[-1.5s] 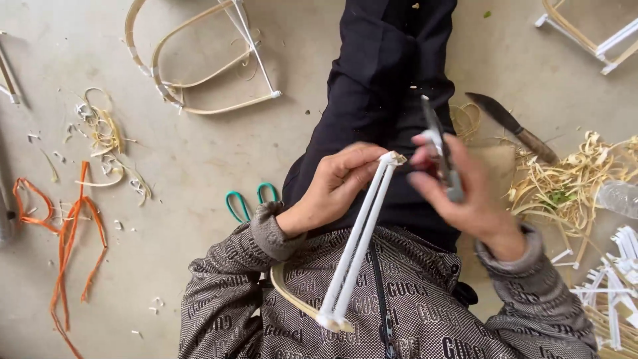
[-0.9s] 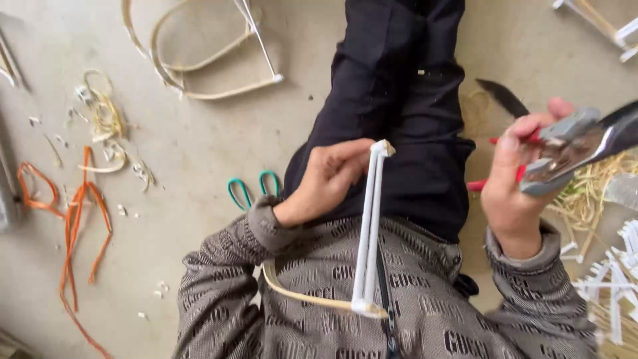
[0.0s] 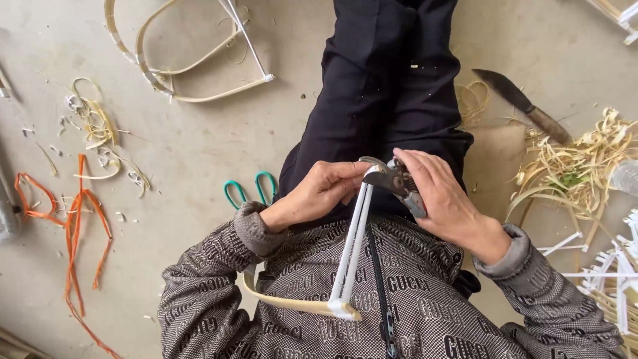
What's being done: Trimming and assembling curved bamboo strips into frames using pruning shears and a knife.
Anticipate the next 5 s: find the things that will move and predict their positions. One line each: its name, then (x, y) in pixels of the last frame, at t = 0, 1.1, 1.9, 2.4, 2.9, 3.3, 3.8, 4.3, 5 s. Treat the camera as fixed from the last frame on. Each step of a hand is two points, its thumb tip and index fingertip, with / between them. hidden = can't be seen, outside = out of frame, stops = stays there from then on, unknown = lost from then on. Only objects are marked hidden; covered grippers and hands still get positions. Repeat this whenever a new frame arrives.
curved bamboo frame with white crossbars: (351, 249) (321, 177) hidden hidden hidden hidden hidden hidden hidden
curved bamboo frame with white crossbars: (199, 50) (199, 50) (204, 45) (275, 89) (330, 230) (340, 218) (346, 251) (359, 250) (361, 209)
red-handled pruning shears: (399, 182) (364, 143) (376, 149) (408, 139) (550, 136) (453, 132) (398, 176) (396, 169) (418, 114)
left hand: (362, 180)/(379, 166) (236, 86)/(222, 55) (227, 95)/(227, 82) (184, 117)/(146, 80) (330, 148)/(344, 125) (342, 153)/(357, 137) (360, 174)/(380, 159) (358, 171)/(377, 157) (307, 241)/(337, 208)
right hand: (406, 194)/(400, 149) (378, 163)/(375, 134) (384, 179)/(389, 126) (408, 168)/(410, 112) (489, 127)/(529, 77) (424, 154)/(434, 107) (406, 190)/(398, 140) (396, 167)/(397, 151) (379, 144)/(380, 115)

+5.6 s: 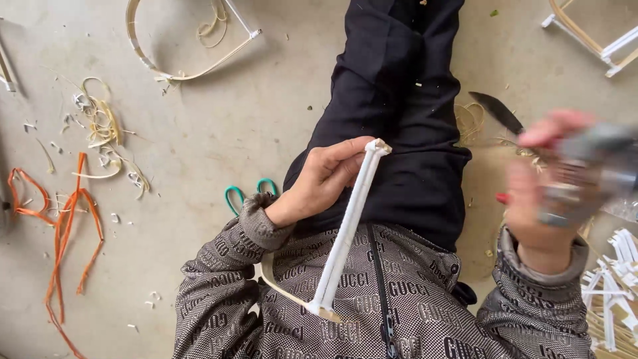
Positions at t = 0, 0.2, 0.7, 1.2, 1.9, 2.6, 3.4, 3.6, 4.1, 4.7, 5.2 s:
curved bamboo frame with white crossbars: (344, 239) (362, 255) (303, 178) (377, 148) outside (438, 113) (412, 134) (374, 104) (388, 108) (463, 168) (456, 222)
red-handled pruning shears: (583, 179) (418, 166) (425, 151) (395, 169) stops
wooden-handled knife: (503, 117) (503, 117) (503, 117) (497, 119) (517, 98) (466, 228) (497, 235) (508, 261) (445, 237) (383, 214) (360, 213)
left hand: (365, 161)/(380, 141) (374, 168)/(391, 152) (333, 128)/(345, 111) (298, 94)/(311, 69) (305, 90)/(303, 34) (373, 195)/(394, 194) (353, 150)/(369, 140) (326, 134)/(339, 117) (339, 148)/(356, 130) (367, 168)/(387, 157) (349, 183)/(373, 183)
right hand: (503, 149)/(535, 130) (454, 161)/(461, 134) (404, 173)/(425, 127) (490, 119)/(506, 100) (498, 104)/(505, 94) (412, 135)/(389, 139) (428, 138)/(407, 130) (434, 153)/(396, 137) (397, 199)/(385, 178) (378, 213)/(373, 177) (378, 221)/(377, 184)

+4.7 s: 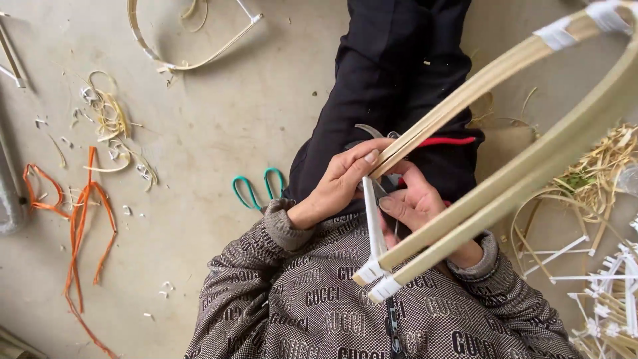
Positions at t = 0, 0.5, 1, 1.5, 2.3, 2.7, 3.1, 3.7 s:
curved bamboo frame with white crossbars: (478, 150) (470, 209) (472, 213) (475, 203) (468, 197) (464, 209) (443, 226) (435, 232)
wooden-handled knife: (389, 204) (367, 206) (372, 204) (394, 192) (368, 204) (385, 216) (432, 202) (419, 205)
left hand: (373, 153)/(394, 141) (354, 170)/(380, 170) (365, 163)/(387, 158) (350, 165)/(370, 163) (355, 167)/(373, 165) (345, 188)/(365, 188) (325, 195)/(343, 193) (319, 201)/(341, 196)
right hand: (386, 201)/(380, 162) (386, 209)/(385, 170) (378, 211)/(379, 164) (402, 195)/(406, 156) (382, 207)/(385, 161) (388, 215)/(379, 188) (430, 186)/(422, 187) (419, 191)/(410, 185)

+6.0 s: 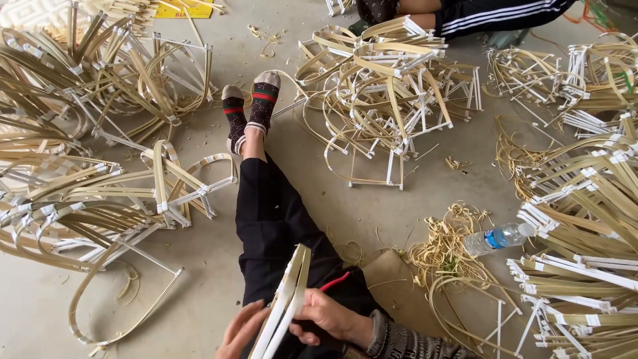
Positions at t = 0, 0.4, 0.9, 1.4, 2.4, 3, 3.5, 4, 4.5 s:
curved bamboo frame with white crossbars: (284, 304) (309, 280) (286, 261) (217, 259) (314, 284) (254, 325) (259, 281) (272, 260) (302, 286)
wooden-handled knife: hidden (294, 315) (303, 318) (360, 315) (364, 323) (338, 306) (359, 295) (354, 316) (378, 301)
left hand: (270, 336)/(274, 314) (280, 338)/(287, 330) (275, 344)/(279, 332) (238, 343)/(249, 332) (247, 296)/(256, 276) (292, 325)/(302, 308) (248, 302)/(245, 288) (267, 304)/(261, 293) (237, 302)/(263, 291)
right hand: (289, 307)/(281, 312) (289, 311)/(287, 304) (289, 327)/(279, 293) (327, 273)/(315, 251) (325, 273)/(321, 288) (311, 266)/(298, 240) (333, 246)/(323, 230) (320, 270)/(307, 277) (350, 257)/(337, 260)

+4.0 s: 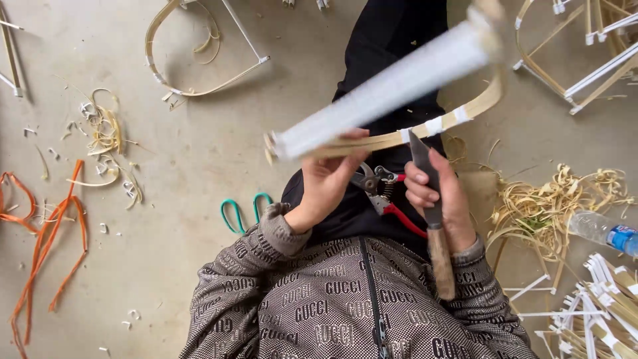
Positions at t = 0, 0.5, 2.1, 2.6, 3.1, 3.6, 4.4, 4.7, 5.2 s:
curved bamboo frame with white crossbars: (394, 110) (419, 165) hidden hidden hidden hidden hidden hidden hidden
curved bamboo frame with white crossbars: (201, 45) (201, 45) (193, 64) (267, 59) (276, 167) (303, 226) (361, 159) (362, 229) (350, 236)
red-handled pruning shears: (384, 191) (384, 191) (384, 191) (378, 184) (388, 147) (419, 153) (449, 169) (418, 163) (435, 176)
wooden-handled knife: (433, 214) (467, 216) (388, 227) stops
left hand: (361, 156)/(360, 141) (337, 138)/(366, 142) (235, 88)/(235, 82) (239, 109)/(238, 75) (227, 96)/(224, 63) (333, 160)/(348, 149) (294, 137)/(294, 97) (336, 211)/(363, 188) (349, 170)/(365, 153)
right hand: (435, 153)/(412, 150) (480, 160)/(458, 151) (468, 138)/(454, 126) (388, 182)/(386, 163) (386, 159)/(397, 119) (407, 160)/(418, 135) (421, 197)/(426, 155) (394, 176)/(386, 162) (415, 190)/(415, 163)

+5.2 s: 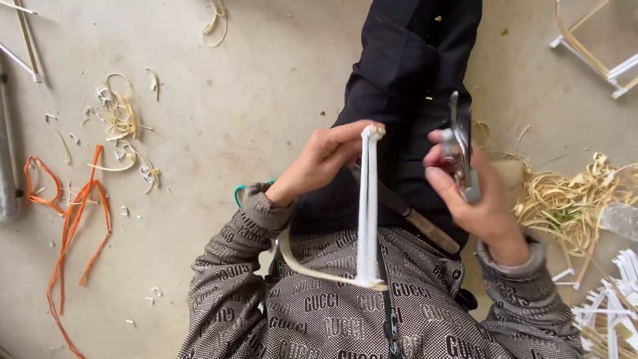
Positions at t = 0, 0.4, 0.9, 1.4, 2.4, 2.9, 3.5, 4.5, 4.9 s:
curved bamboo frame with white crossbars: (365, 219) (383, 255) (299, 176) (361, 156) (442, 164) (458, 183) (409, 150) (457, 217) (444, 215)
red-handled pruning shears: (461, 155) (430, 170) (434, 120) (416, 124) stops
wooden-handled knife: (407, 211) (407, 211) (407, 211) (390, 191) (413, 168) (403, 210) (390, 214) (387, 226) (392, 223)
left hand: (365, 149)/(382, 131) (382, 165)/(402, 150) (335, 114)/(351, 104) (308, 99)/(314, 72) (367, 176)/(383, 165) (364, 170)/(381, 168) (364, 174)/(374, 178) (363, 187)/(373, 190) (354, 199)/(366, 197)
right hand: (436, 171)/(438, 141) (455, 164)/(466, 133) (417, 148)/(438, 94) (376, 189)/(377, 163) (405, 152)/(395, 144) (393, 187)/(388, 162) (382, 187)/(376, 187) (379, 208)/(374, 179) (382, 206)/(374, 190)

